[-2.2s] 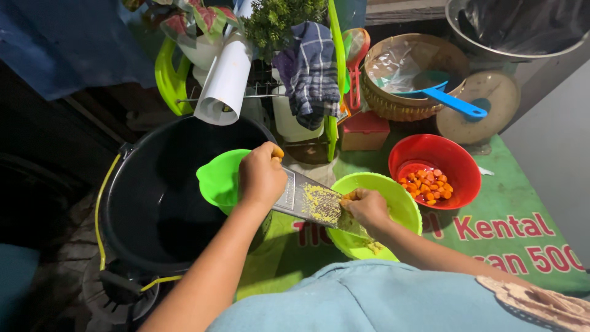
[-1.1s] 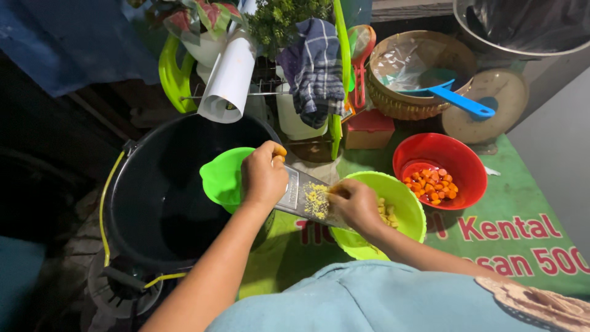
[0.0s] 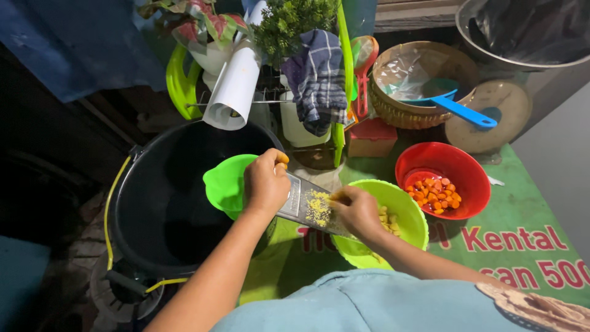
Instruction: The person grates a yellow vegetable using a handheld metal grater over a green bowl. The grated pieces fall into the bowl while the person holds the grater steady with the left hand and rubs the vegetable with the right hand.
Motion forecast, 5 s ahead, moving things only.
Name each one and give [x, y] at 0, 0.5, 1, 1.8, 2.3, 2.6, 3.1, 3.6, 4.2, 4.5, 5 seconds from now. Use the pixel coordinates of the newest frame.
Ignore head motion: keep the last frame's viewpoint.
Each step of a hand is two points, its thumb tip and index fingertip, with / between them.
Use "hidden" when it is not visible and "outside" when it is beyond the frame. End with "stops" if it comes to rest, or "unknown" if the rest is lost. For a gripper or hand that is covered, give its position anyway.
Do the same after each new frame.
yellow ginger piece: [333, 199] [322, 195] [322, 197] [356, 205] [345, 202] [319, 195] [330, 196] [343, 202] [335, 200] [354, 206] [347, 202]
right hand: [331, 204]/[334, 198] [325, 203]/[327, 198] [325, 207]/[326, 202] [350, 210]/[352, 206] [341, 207]/[344, 203] [324, 202]/[325, 197] [331, 204]/[333, 200] [339, 207]/[342, 204] [337, 207]/[341, 205] [350, 214]/[352, 209] [345, 205]/[347, 202]

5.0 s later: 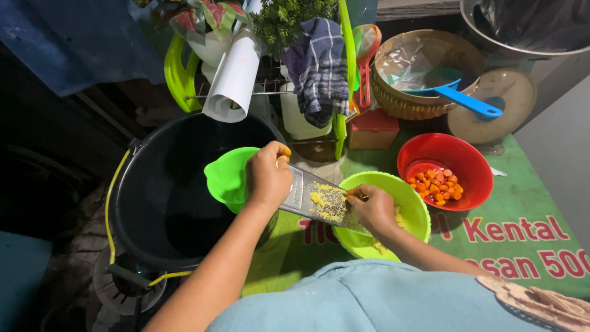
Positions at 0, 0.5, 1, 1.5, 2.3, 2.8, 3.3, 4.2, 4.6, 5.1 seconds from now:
yellow ginger piece: [350, 196] [334, 190] [331, 191] [342, 192] [345, 195] [332, 192] [340, 191] [330, 190] [326, 191] [325, 193]
right hand: [348, 198]/[350, 195] [338, 194]/[338, 189] [337, 197]/[336, 193] [342, 199]/[344, 195] [343, 200]/[344, 197] [334, 196]/[335, 190] [337, 197]/[339, 192] [334, 197]/[334, 192] stops

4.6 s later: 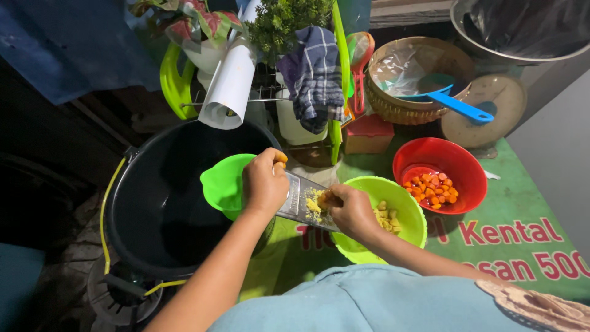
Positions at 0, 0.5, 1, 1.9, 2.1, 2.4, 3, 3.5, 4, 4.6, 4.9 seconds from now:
yellow ginger piece: [324, 197] [322, 199] [322, 198] [344, 201] [319, 199] [351, 203] [341, 199] [353, 201] [340, 200] [357, 203] [328, 198]
right hand: [329, 205]/[328, 198] [329, 206]/[331, 202] [328, 207]/[328, 202] [340, 207]/[341, 203] [325, 208]/[324, 203] [347, 209]/[347, 205] [340, 207]/[340, 203] [347, 208]/[349, 205] [338, 205]/[339, 201] [352, 207]/[355, 204] [331, 207]/[332, 203]

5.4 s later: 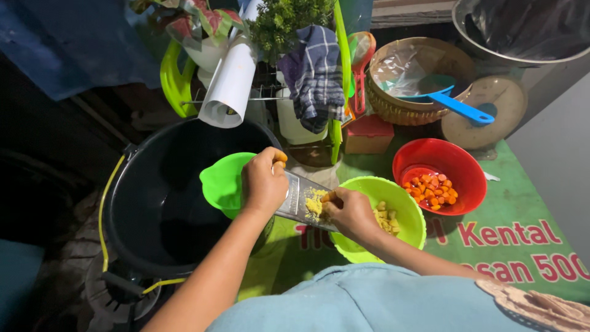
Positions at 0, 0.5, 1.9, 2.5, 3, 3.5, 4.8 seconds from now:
yellow ginger piece: [326, 198] [331, 198] [354, 203] [348, 203] [342, 204] [346, 204] [348, 204]
right hand: [331, 206]/[331, 202] [333, 204]/[335, 202] [353, 206]/[355, 205] [351, 209]/[347, 204] stops

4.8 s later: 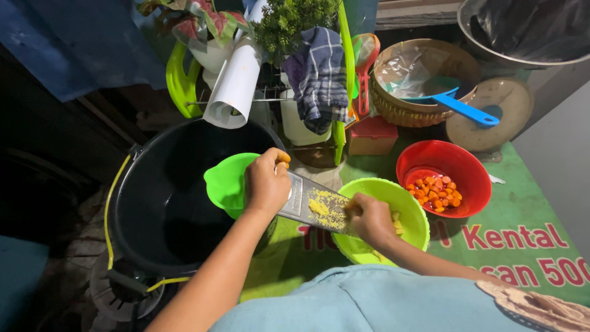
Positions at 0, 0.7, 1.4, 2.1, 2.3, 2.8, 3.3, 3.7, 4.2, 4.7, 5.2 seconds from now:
yellow ginger piece: [350, 206] [346, 206] [360, 210] [361, 211] [361, 209] [365, 210] [357, 206] [355, 207] [357, 207] [343, 204] [351, 207]
right hand: [352, 210]/[346, 207] [350, 213]/[345, 210] [357, 213]/[361, 213] [358, 216]/[360, 215] [358, 215]/[361, 212] [357, 212]/[359, 212] [353, 210]/[354, 209] [354, 211]/[357, 207] [356, 211]/[358, 208] [347, 207]/[343, 204] [350, 210]/[348, 207]

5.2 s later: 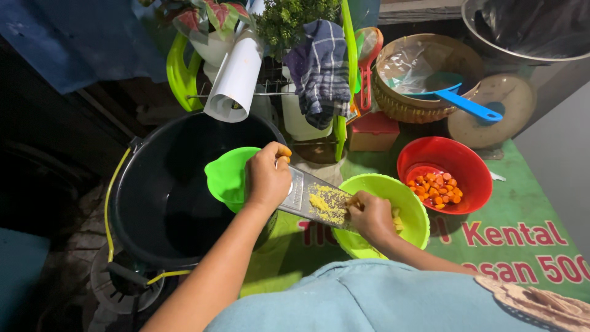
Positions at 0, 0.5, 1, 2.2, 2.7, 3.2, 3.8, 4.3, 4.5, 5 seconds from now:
yellow ginger piece: hidden hidden hidden hidden hidden hidden hidden [390, 213] [390, 212] [348, 199]
right hand: [351, 205]/[349, 202] [351, 208]/[353, 205] [348, 205]/[349, 204] [347, 204]/[348, 201] [324, 213]/[314, 203] [367, 223]/[365, 220] [372, 230]/[354, 200] [397, 224]/[394, 219] [396, 220]/[394, 216] [351, 203]/[352, 195]

